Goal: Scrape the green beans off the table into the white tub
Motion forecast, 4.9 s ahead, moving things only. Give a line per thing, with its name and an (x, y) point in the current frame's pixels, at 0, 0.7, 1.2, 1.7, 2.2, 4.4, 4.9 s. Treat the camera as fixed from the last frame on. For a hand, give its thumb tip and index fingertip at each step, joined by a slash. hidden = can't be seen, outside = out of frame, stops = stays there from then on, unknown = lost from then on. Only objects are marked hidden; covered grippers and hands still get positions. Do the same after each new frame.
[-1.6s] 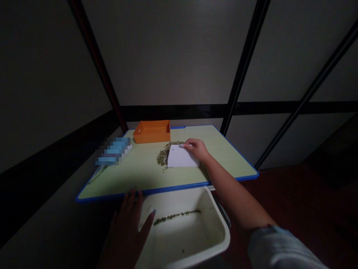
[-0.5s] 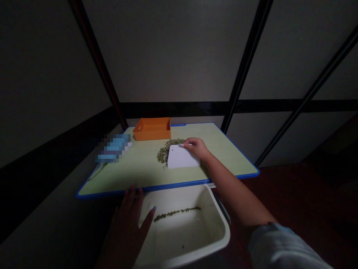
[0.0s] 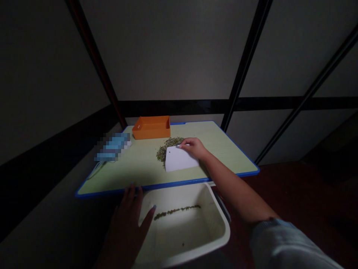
white plastic scraper: (181, 158) (158, 164) (158, 180) (183, 166) (201, 158) (201, 154) (202, 152)
left hand: (152, 207)/(140, 190) (149, 207)/(141, 190) (146, 210)/(145, 193) (147, 208)/(142, 188) (148, 207)/(145, 188) unknown
right hand: (177, 146)/(181, 148) (171, 174)/(161, 162) (158, 202)/(148, 186) (186, 181)/(174, 168) (205, 171)/(195, 158) (200, 165)/(193, 153) (205, 162)/(198, 151)

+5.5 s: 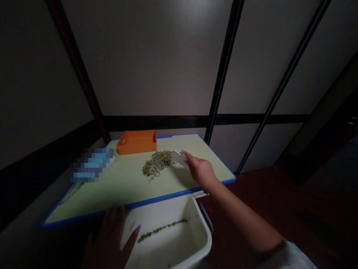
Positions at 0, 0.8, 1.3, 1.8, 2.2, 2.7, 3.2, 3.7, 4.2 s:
white plastic scraper: (180, 158) (165, 165) (165, 167) (164, 169) (167, 166) (168, 167) (166, 167) (166, 166) (167, 173)
right hand: (189, 164)/(182, 153) (168, 154)/(168, 155) (166, 156)/(167, 158) (165, 157)/(166, 158) (168, 155)/(169, 156) (169, 155)/(170, 157) (167, 155)/(168, 157) (168, 155)/(169, 156) (165, 159)/(167, 161)

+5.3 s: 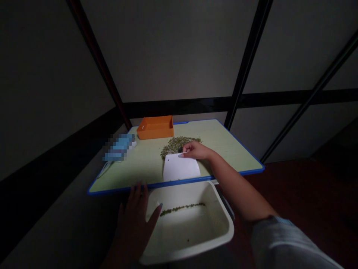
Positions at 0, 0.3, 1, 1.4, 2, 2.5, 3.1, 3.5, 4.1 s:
white plastic scraper: (181, 167) (182, 167) (180, 157) (183, 161) (185, 167) (183, 152) (185, 157) (185, 157) (179, 157)
right hand: (179, 157)/(186, 156) (180, 159)/(185, 157) (181, 152)/(185, 151) (181, 155)/(185, 154) (184, 162)/(189, 158) (184, 146)/(183, 141) (185, 150)/(180, 146) (185, 149)/(181, 146) (179, 150)/(175, 145)

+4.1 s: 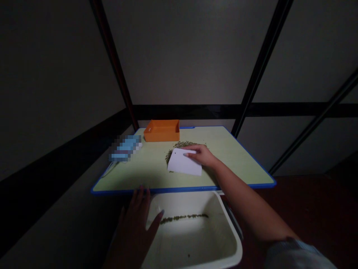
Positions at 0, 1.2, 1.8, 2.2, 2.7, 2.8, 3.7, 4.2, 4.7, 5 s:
white plastic scraper: (185, 162) (183, 164) (175, 165) (176, 164) (164, 167) (163, 169) (174, 172) (179, 174) (181, 173) (185, 153)
right hand: (185, 155)/(181, 149) (183, 157)/(179, 152) (174, 158)/(171, 155) (175, 158)/(172, 154) (163, 160)/(163, 156) (162, 161)/(162, 158) (173, 164)/(171, 162) (179, 165)/(179, 162) (181, 164)/(181, 160) (184, 145)/(184, 143)

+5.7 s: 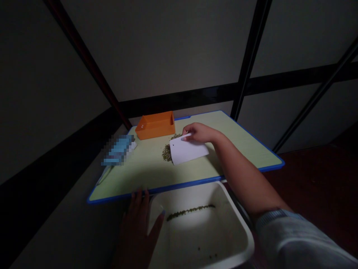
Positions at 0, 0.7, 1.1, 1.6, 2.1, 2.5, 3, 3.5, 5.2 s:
white plastic scraper: (188, 149) (184, 149) (184, 149) (186, 147) (181, 150) (174, 146) (165, 154) (167, 160) (192, 162)
right hand: (184, 139)/(185, 139) (179, 140)/(181, 140) (179, 140)/(182, 140) (182, 137)/(185, 137) (177, 142)/(179, 142) (174, 139)/(177, 138) (164, 148)/(169, 146) (166, 151)/(173, 150) (189, 180)/(182, 163)

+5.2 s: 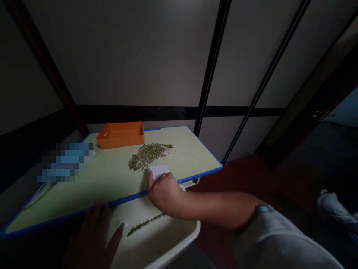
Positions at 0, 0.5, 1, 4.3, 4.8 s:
white plastic scraper: (159, 172) (173, 164) (173, 153) (193, 146) (167, 145)
right hand: (156, 188)/(150, 173) (173, 176)/(166, 164) (183, 167)/(173, 153) (196, 141)/(198, 143) (172, 140)/(172, 140)

